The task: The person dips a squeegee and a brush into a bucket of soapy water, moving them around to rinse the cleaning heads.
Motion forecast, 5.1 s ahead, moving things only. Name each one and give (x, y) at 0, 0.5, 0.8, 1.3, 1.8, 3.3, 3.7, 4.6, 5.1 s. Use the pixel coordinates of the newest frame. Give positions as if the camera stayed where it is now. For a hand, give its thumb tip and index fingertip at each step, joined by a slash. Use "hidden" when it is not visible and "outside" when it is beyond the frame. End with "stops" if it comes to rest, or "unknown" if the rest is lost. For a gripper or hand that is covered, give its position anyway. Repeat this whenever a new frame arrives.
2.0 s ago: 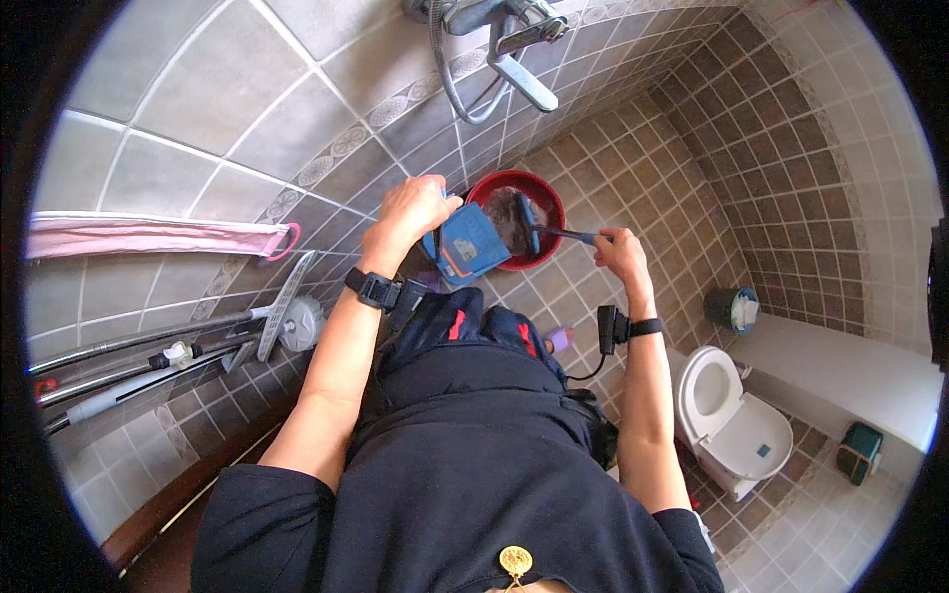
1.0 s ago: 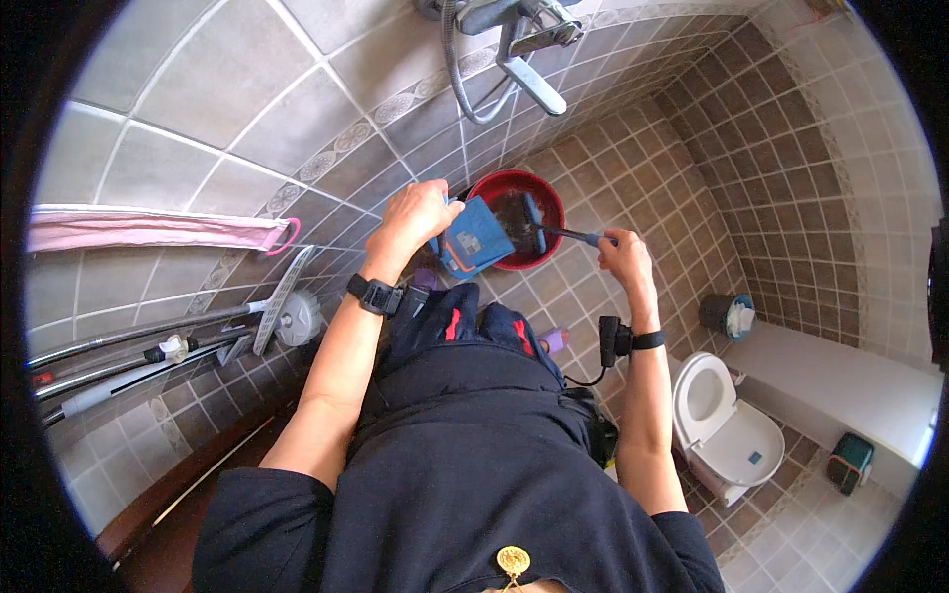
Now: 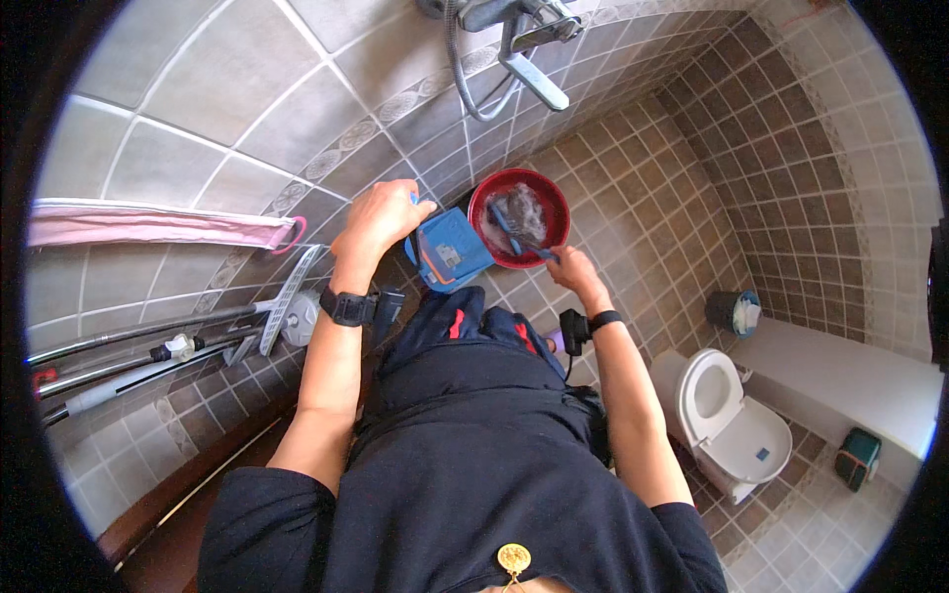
blue long-handled broom: (520, 240) (551, 226) (545, 225) (539, 222) (546, 223) (525, 243) (537, 224) (548, 226) (516, 252)
blue and orange long-handled dustpan: (448, 249) (465, 229) (470, 238) (461, 241) (469, 236) (452, 241) (454, 240) (462, 231) (451, 252)
right hand: (547, 261)/(552, 253) (586, 235)/(590, 239) (580, 234)/(584, 235) (604, 232)/(599, 231) (572, 234)/(578, 233) (545, 271)/(542, 262) (584, 227)/(586, 220) (570, 246)/(574, 240) (545, 268)/(545, 259)

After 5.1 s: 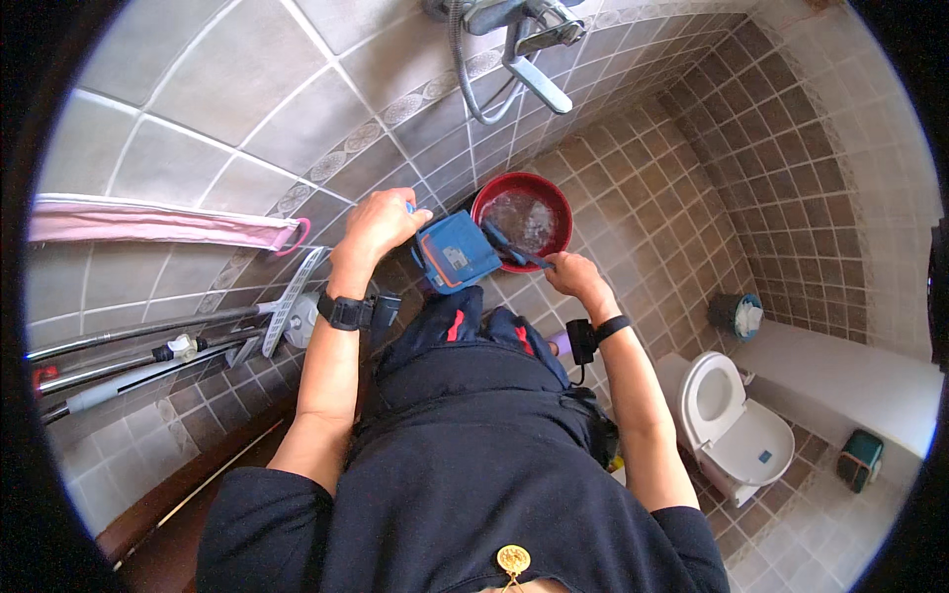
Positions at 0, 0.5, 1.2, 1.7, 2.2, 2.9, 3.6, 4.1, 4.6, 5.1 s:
blue long-handled broom: (520, 254) (536, 227) (530, 233) (564, 233) (553, 228) (514, 244) (561, 234) (552, 230) (542, 240) (543, 238)
blue and orange long-handled dustpan: (455, 252) (455, 242) (465, 228) (472, 228) (468, 225) (453, 242) (467, 229) (471, 226) (468, 225) (479, 218)
left hand: (426, 217)/(408, 211) (425, 212)/(405, 209) (443, 207)/(424, 203) (447, 210)/(431, 202) (449, 213)/(429, 208) (423, 215)/(405, 212) (445, 206)/(429, 197) (448, 210)/(432, 202) (446, 208)/(431, 198) (456, 206)/(438, 199)
right hand: (548, 269)/(549, 261) (573, 243)/(576, 236) (549, 261)/(554, 247) (620, 252)/(623, 254) (581, 249)/(586, 246) (525, 275)/(533, 272) (598, 248)/(600, 254) (591, 253)/(592, 258) (567, 270)/(565, 258) (577, 262)/(579, 256)

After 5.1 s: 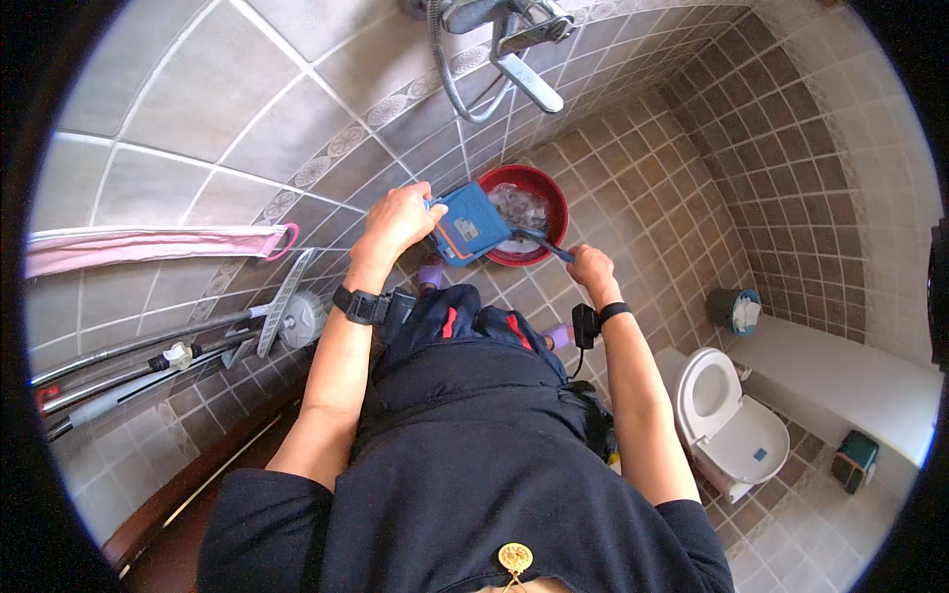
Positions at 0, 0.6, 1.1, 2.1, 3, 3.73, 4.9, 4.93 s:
blue long-handled broom: (537, 239) (530, 242) (553, 225) (531, 229) (529, 235) (540, 226) (527, 238) (529, 240)
blue and orange long-handled dustpan: (469, 224) (462, 243) (461, 239) (464, 240) (467, 241) (457, 246) (445, 253) (444, 254)
left hand: (444, 212)/(427, 204) (422, 211)/(403, 208) (425, 214)/(406, 211) (433, 215)/(412, 211) (438, 217)/(419, 212) (424, 223)/(405, 220) (413, 227)/(393, 224) (413, 227)/(393, 224)
right hand: (571, 263)/(573, 257) (555, 274)/(559, 267) (623, 247)/(619, 259) (570, 243)/(578, 254) (558, 257)/(563, 259) (591, 246)/(592, 246) (588, 260)/(585, 256) (588, 263)/(586, 258)

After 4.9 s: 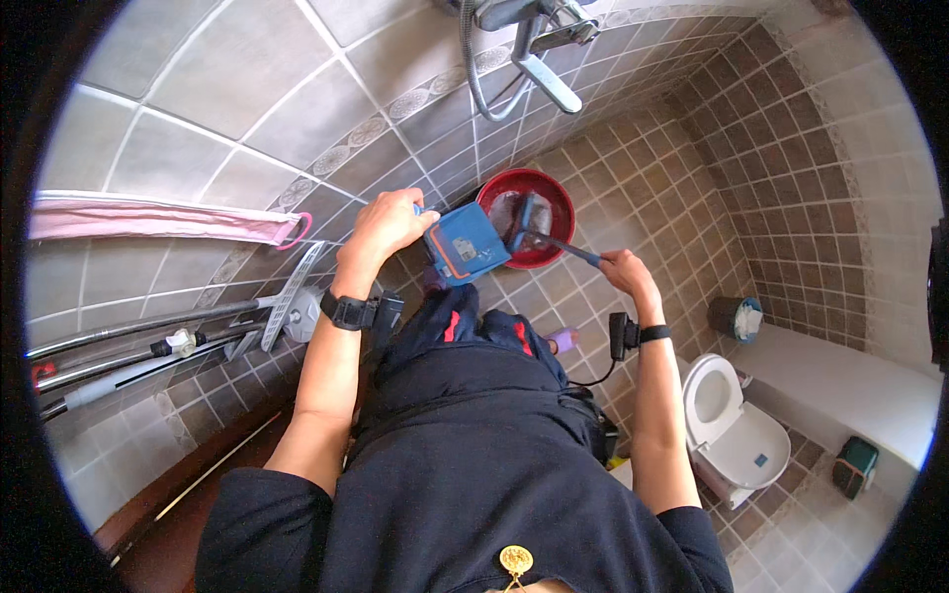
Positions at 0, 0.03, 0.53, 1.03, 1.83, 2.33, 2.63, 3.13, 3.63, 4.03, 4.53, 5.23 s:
blue long-handled broom: (543, 237) (544, 240) (538, 237) (554, 238) (543, 243) (546, 237) (557, 230) (562, 238) (559, 229) (539, 232) (567, 246) (575, 267)
blue and orange long-handled dustpan: (466, 245) (464, 246) (469, 249) (475, 245) (483, 238) (482, 240) (482, 239) (495, 226) (505, 225) (508, 225) (521, 236) (486, 295)
left hand: (435, 216)/(414, 213) (435, 217)/(415, 213) (436, 223)/(416, 218) (442, 218)/(422, 214) (450, 215)/(431, 210) (453, 217)/(434, 212) (462, 206)/(443, 200) (472, 202)/(454, 197) (485, 194)/(466, 187) (489, 199)/(472, 191) (482, 209)/(462, 203) (384, 287)/(376, 304)
right hand: (602, 262)/(599, 257) (601, 264)/(599, 260) (581, 257)/(581, 254) (614, 265)/(618, 259) (581, 270)/(572, 262) (577, 276)/(571, 266) (615, 276)/(613, 261) (615, 276)/(615, 273) (634, 300)/(628, 293) (578, 281)/(575, 284) (630, 299)/(626, 296) (668, 306)/(664, 301)

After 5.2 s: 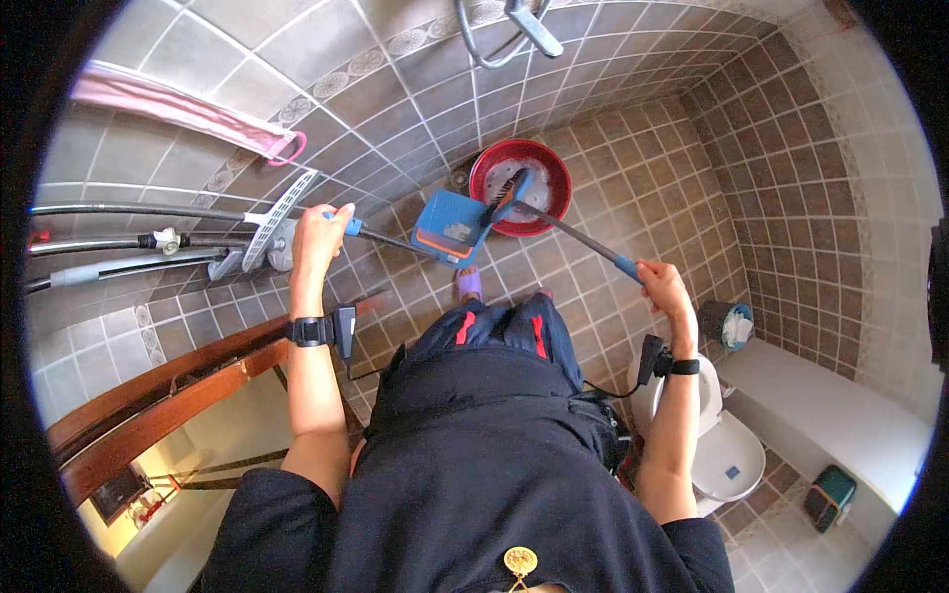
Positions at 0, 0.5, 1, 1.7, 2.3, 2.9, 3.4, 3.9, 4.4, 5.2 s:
blue long-handled broom: (546, 218) (583, 219) (598, 250) (596, 249) (608, 250) (609, 250) (614, 250) (619, 250) (572, 195) (551, 224)
blue and orange long-handled dustpan: (449, 228) (420, 232) (405, 231) (421, 231) (426, 230) (431, 229) (428, 230) (430, 227) (491, 197) (515, 209)
left hand: (351, 207)/(342, 225) (314, 213)/(311, 234) (348, 231)/(342, 241) (348, 266)/(342, 266) (349, 265)/(344, 264) (356, 259)/(350, 258) (349, 260)/(344, 259) (368, 248)/(362, 246) (447, 200)/(441, 196) (496, 40)/(485, 32)
right hand: (639, 267)/(637, 264) (660, 271)/(664, 266) (650, 282)/(653, 281) (645, 263)/(644, 265) (666, 260)/(666, 265) (669, 266)/(670, 266) (673, 268)/(675, 270) (662, 264)/(667, 271) (644, 250)/(640, 247) (572, 257)/(577, 275)

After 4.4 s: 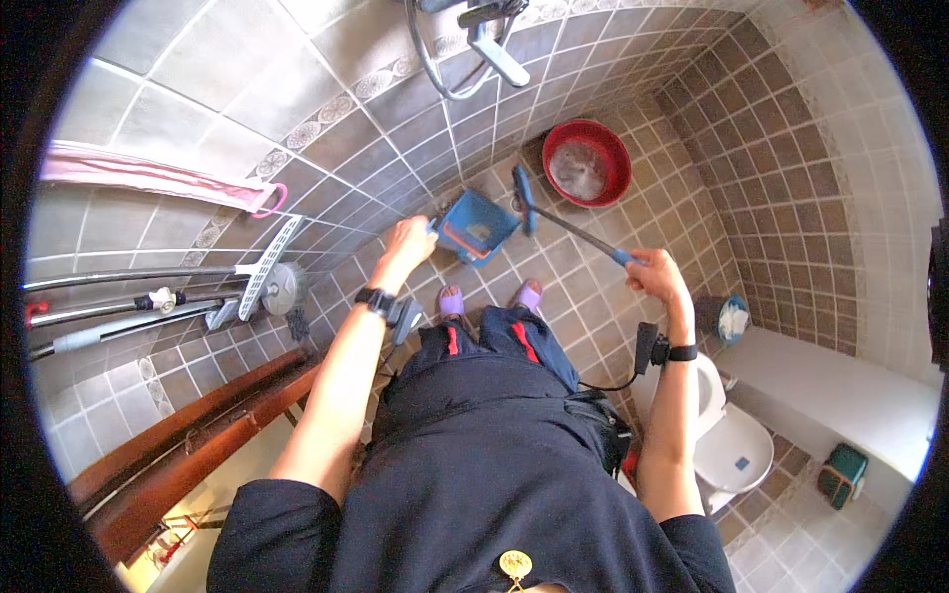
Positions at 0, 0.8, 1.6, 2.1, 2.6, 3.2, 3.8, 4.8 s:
blue long-handled broom: (553, 219) (536, 247) (542, 253) (536, 248) (506, 216) (504, 209) (508, 213) (521, 220)
blue and orange long-handled dustpan: (474, 227) (499, 236) (499, 236) (499, 236) (500, 234) (467, 219) stops
left hand: (431, 237)/(425, 233) (459, 78)/(448, 70) (476, 30)/(477, 44) (481, 31)/(479, 45) (475, 245)/(470, 241) (451, 228)/(444, 229) (449, 234)/(445, 229) (443, 236)/(440, 233)
right hand: (629, 267)/(625, 263) (560, 277)/(566, 295) (564, 287)/(570, 301) (563, 279)/(569, 295) (548, 264)/(550, 268) (568, 269)/(558, 248) (541, 269)/(537, 258) (569, 254)/(565, 251)

